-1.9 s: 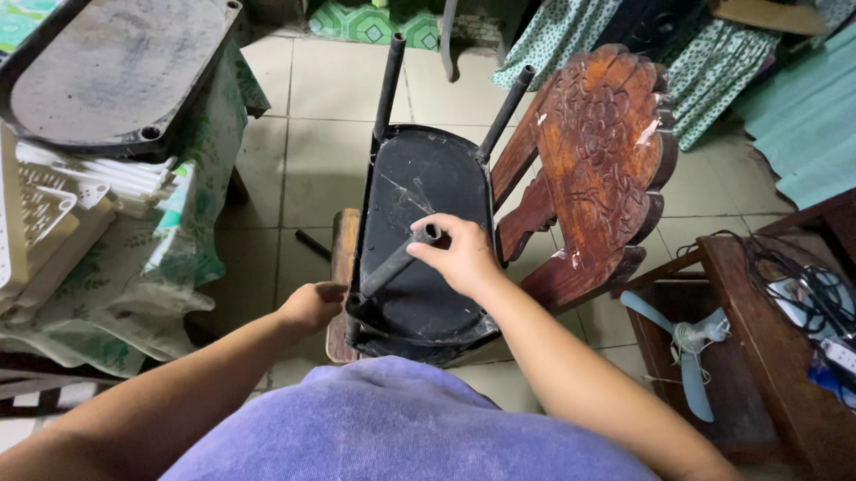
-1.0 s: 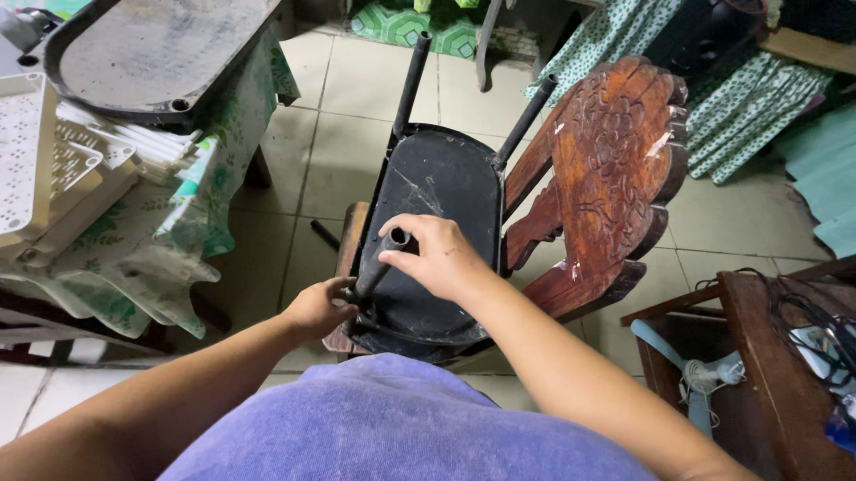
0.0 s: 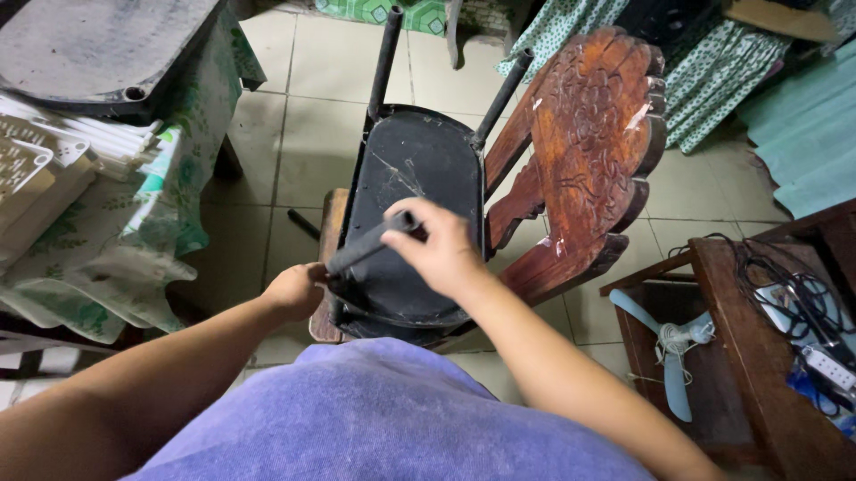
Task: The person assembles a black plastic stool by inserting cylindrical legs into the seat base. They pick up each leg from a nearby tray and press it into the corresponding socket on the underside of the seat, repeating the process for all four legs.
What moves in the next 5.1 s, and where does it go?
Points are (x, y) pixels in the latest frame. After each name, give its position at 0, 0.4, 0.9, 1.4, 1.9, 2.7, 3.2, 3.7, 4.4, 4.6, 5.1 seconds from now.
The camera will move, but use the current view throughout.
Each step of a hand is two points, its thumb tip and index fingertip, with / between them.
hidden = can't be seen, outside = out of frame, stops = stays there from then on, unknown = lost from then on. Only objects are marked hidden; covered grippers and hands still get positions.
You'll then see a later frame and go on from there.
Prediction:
black plastic tube leg: (366, 246) (346, 207) (322, 236) (343, 241) (341, 246) (326, 261) (318, 266) (337, 272) (349, 274) (336, 279) (348, 291)
left hand: (314, 290)/(331, 277) (276, 149)/(307, 179) (335, 219)/(320, 206) (332, 208)/(323, 220) (274, 270)/(283, 275) (257, 272)/(266, 273) (301, 282)/(304, 267) (370, 267)/(375, 262) (383, 272)/(388, 256) (366, 272)/(377, 262) (384, 268)/(388, 270)
right hand: (389, 235)/(394, 215) (399, 247)/(398, 232) (392, 294)/(398, 270) (382, 292)/(392, 265) (359, 226)/(358, 207) (332, 246)/(326, 223) (315, 252)/(309, 228) (310, 225)/(305, 228) (329, 238)/(335, 228) (334, 265)/(320, 225) (337, 258)/(353, 255)

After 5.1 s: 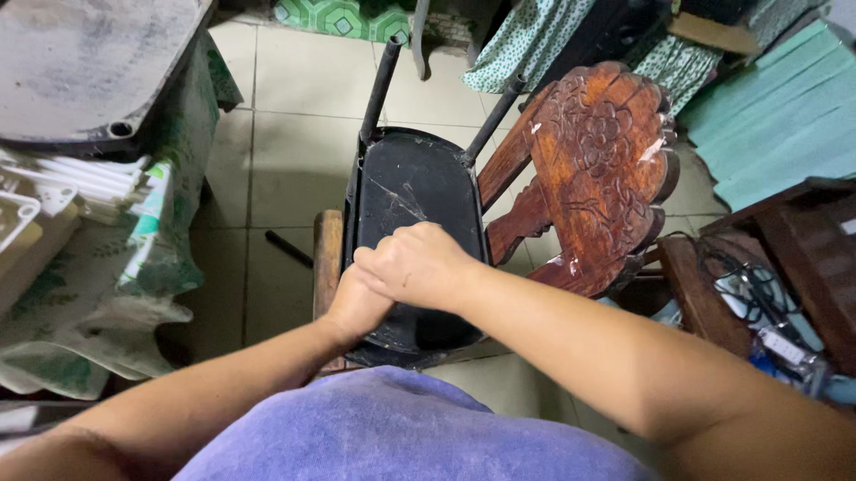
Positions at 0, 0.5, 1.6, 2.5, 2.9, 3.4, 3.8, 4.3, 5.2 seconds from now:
black plastic tube leg: (370, 302) (374, 289) (364, 292) (369, 294) (368, 285) (374, 256) (356, 267) (370, 261) (357, 276)
left hand: (401, 277)/(403, 279) (398, 285)/(398, 266) (395, 266)/(401, 263) (413, 270)/(427, 261) (402, 269)/(414, 262) (398, 221)/(396, 216) (403, 242)/(413, 231) (408, 257)/(411, 257) (395, 241)/(406, 231)
right hand: (369, 270)/(384, 267) (370, 273)/(390, 257) (369, 242)/(373, 246) (386, 231)/(399, 238) (374, 248)/(399, 238) (373, 209)/(389, 219) (368, 207)/(384, 213) (360, 244)/(379, 236) (358, 217)/(383, 220)

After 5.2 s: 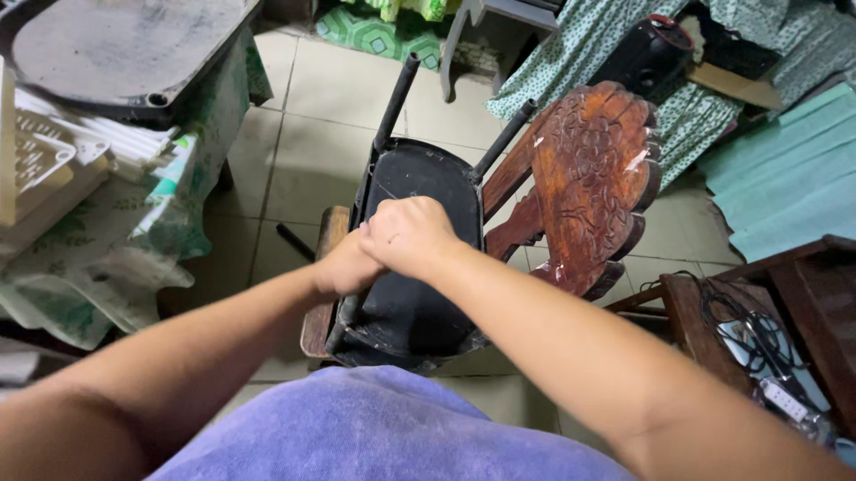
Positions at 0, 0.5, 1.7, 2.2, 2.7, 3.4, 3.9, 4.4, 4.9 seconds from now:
black plastic tube leg: (358, 290) (356, 283) (330, 294) (342, 292) (345, 298) (364, 288) (364, 293) (331, 282) (360, 282)
left hand: (398, 258)/(409, 249) (392, 263)/(395, 258) (371, 251)/(371, 250) (380, 270)/(381, 264) (381, 268)/(380, 260) (410, 267)/(391, 274) (418, 253)/(411, 252) (280, 255)/(287, 246) (287, 251)/(292, 228)
right hand: (364, 232)/(387, 236) (352, 252)/(375, 235) (324, 236)/(336, 228) (337, 254)/(350, 243) (343, 254)/(362, 246) (482, 299)/(492, 283) (410, 325)/(421, 299) (325, 260)/(324, 274) (331, 269)/(327, 280)

